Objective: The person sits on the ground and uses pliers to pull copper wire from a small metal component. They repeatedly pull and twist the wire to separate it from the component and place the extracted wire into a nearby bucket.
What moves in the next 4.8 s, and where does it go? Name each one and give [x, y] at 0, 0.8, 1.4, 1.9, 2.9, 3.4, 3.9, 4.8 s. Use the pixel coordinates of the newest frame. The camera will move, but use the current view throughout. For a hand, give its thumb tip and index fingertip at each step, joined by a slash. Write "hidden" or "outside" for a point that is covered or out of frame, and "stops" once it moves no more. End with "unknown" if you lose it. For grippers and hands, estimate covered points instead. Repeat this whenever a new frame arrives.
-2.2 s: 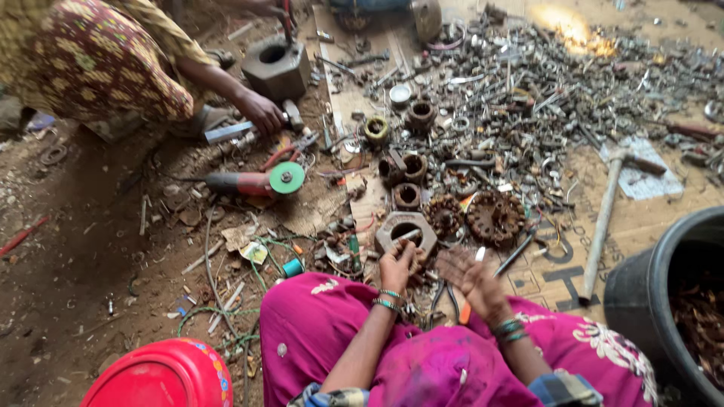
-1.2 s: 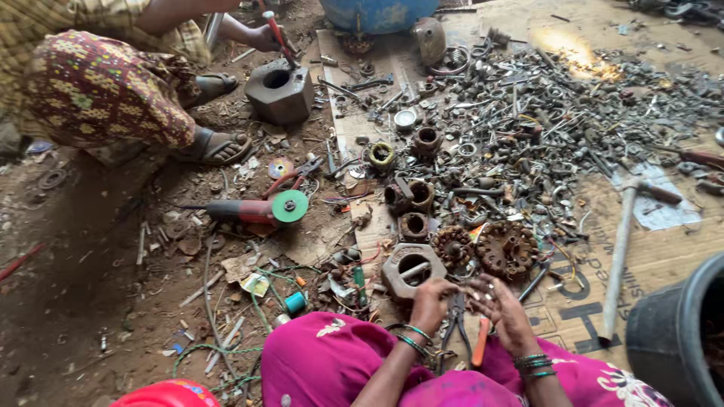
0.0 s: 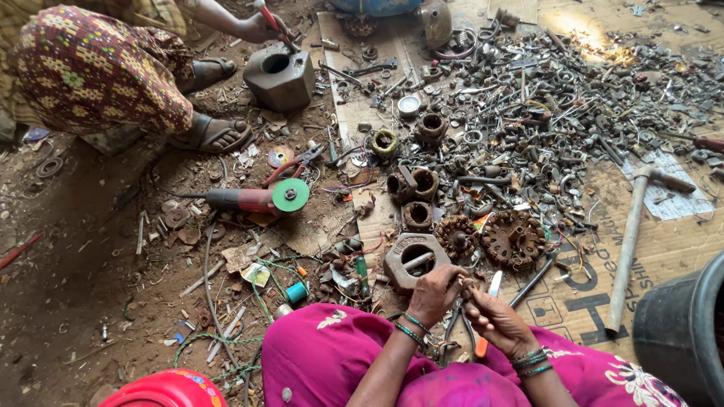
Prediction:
knife with orange handle: [489, 313] [489, 313] [489, 313] [489, 313] [489, 313] [494, 316] [511, 338] [508, 269]
long wrapped copper wire bundle: [466, 284] [464, 280] [466, 282] [465, 284] [458, 284] [442, 279] [465, 258] [471, 262]
left hand: [468, 282]/[463, 274] [464, 278]/[464, 272] [460, 279]/[457, 272] [457, 272]/[455, 281] [453, 281]/[459, 283] [434, 267]/[445, 262] [450, 264]/[463, 256] [458, 267]/[464, 265]
right hand: [477, 292]/[466, 294] [471, 293]/[464, 287] [483, 294]/[466, 291] [467, 301]/[466, 295] [464, 310]/[465, 287] [492, 319]/[497, 317] [513, 319]/[516, 326] [505, 270]/[499, 273]

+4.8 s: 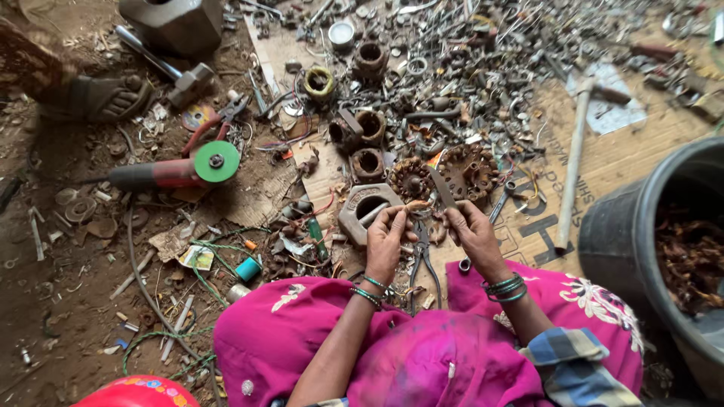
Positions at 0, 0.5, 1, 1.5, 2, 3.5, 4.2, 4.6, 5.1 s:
knife with orange handle: [451, 207] [462, 206] [450, 219] [451, 202] [453, 223] [445, 216] [443, 217] [431, 225] [436, 223]
long wrapped copper wire bundle: [415, 206] [426, 215] [424, 226] [420, 217] [423, 225] [416, 223] stops
left hand: [403, 213]/[409, 210] [410, 216]/[416, 208] [416, 221]/[419, 228] [411, 216]/[417, 224] [415, 223]/[407, 233] [413, 227]/[408, 222] [408, 231]/[402, 228] [402, 229]/[397, 226] [407, 227]/[403, 221]
right hand: [449, 208]/[443, 212] [444, 211]/[434, 218] [442, 235]/[432, 240] [431, 221]/[429, 215] [435, 221]/[432, 234] [426, 223]/[427, 228] [425, 224]/[422, 224] [418, 230]/[422, 235] [423, 227]/[420, 220]

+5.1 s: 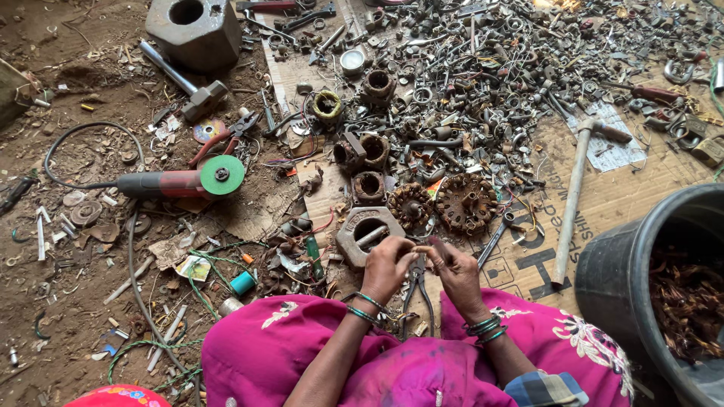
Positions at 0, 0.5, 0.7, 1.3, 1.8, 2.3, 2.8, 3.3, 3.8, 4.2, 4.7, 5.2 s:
knife with orange handle: [445, 254] [436, 256] [433, 245] [436, 256] [429, 260] [453, 248] [449, 241] [447, 253] [439, 248] [445, 270] [438, 255] [443, 275]
long wrapped copper wire bundle: [422, 249] [410, 237] [399, 232] [399, 231] [405, 234] [406, 242] [423, 247] [424, 243] [421, 248] [428, 255] [428, 268] [428, 251]
left hand: [414, 253]/[410, 247] [394, 231]/[397, 227] [378, 231]/[381, 225] [379, 230]/[382, 224] [388, 232]/[391, 228] [389, 233]/[392, 228] [413, 242]/[417, 240] [413, 244]/[416, 240] [414, 247]/[417, 244] [416, 250]/[422, 247] [427, 271]/[422, 262] [419, 249]/[421, 247]
right hand: [431, 254]/[428, 247] [422, 251]/[414, 257] [434, 251]/[430, 239] [432, 251]/[432, 248] [430, 256]/[426, 268] [431, 250]/[433, 242] [436, 248]/[434, 245] [436, 245]/[429, 245] [425, 253]/[427, 254] [435, 250]/[432, 250] [429, 260]/[434, 264] [428, 255]/[422, 261]

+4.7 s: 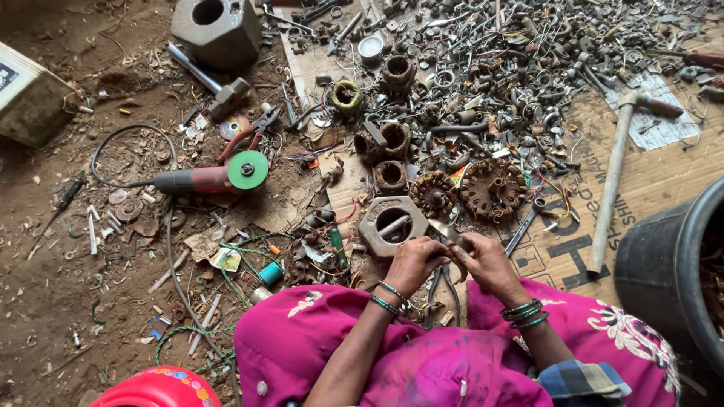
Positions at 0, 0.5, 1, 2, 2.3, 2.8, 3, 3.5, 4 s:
knife with orange handle: [462, 242] [468, 262] [454, 249] [484, 224] [461, 257] [505, 242] [482, 256] [503, 238] [504, 238]
long wrapped copper wire bundle: [451, 256] [450, 239] [430, 222] [451, 236] [431, 217] [453, 237] [432, 218] [422, 215] [414, 208]
left hand: [449, 259]/[444, 250] [440, 237]/[442, 234] [416, 222]/[413, 225] [443, 239]/[446, 231] [419, 222]/[423, 215] [438, 236]/[443, 231] [418, 224]/[426, 218] [405, 218]/[407, 213] [393, 212]/[398, 210]
right hand: [453, 247]/[458, 251] [451, 242]/[445, 248] [444, 245]/[444, 235] [469, 221]/[476, 233] [448, 240]/[443, 251] [484, 214]/[478, 225] [451, 233]/[451, 246] [492, 220]/[483, 235] [495, 215]/[493, 227]

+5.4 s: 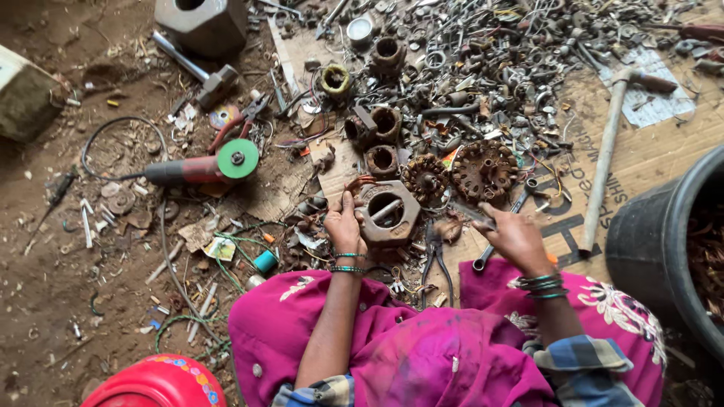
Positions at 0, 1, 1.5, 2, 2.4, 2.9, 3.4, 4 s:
knife with orange handle: [486, 220] [477, 295] [547, 274] [511, 234] [493, 213] [474, 207] [463, 221] [439, 235]
long wrapped copper wire bundle: [358, 184] [448, 272] hidden hidden hidden hidden hidden hidden
small wrapped copper wire coil: [449, 230] [449, 230] [449, 230] [449, 230] [449, 230] [449, 223] [436, 213] [419, 209]
left hand: [346, 194]/[350, 189] [434, 275]/[441, 266] [431, 282]/[432, 259] [356, 182]/[357, 167] [380, 183]/[376, 174] [416, 208]/[416, 199] [429, 208]/[429, 199] [411, 203]/[412, 200]
right hand: [477, 223]/[484, 211] [463, 284]/[456, 254] [533, 265]/[522, 258] unknown

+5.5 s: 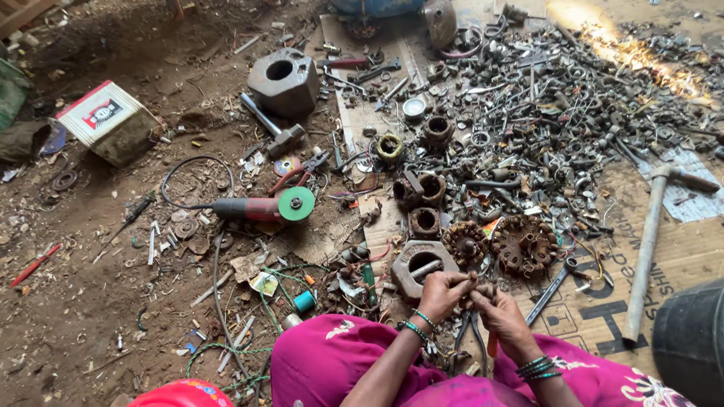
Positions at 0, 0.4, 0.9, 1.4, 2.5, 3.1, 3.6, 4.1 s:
knife with orange handle: [493, 308] [495, 315] [497, 312] [495, 308] [509, 320] [525, 300] [522, 294] [531, 298]
small wrapped copper wire coil: [476, 285] [474, 287] [473, 291] [471, 295] [485, 295] [490, 282] [486, 281] [494, 288]
left hand: [472, 284]/[473, 281] [473, 287]/[472, 282] [473, 282]/[470, 279] [471, 277]/[467, 281] [482, 291]/[475, 298] [475, 272]/[479, 266] [468, 271]/[474, 268] [485, 282]/[490, 275]
right hand: [476, 296]/[470, 295] [476, 297]/[472, 295] [476, 297]/[474, 295] [478, 296]/[472, 297] [496, 288]/[488, 287] [496, 296]/[494, 287] [493, 297]/[493, 282] [520, 282]/[501, 290]

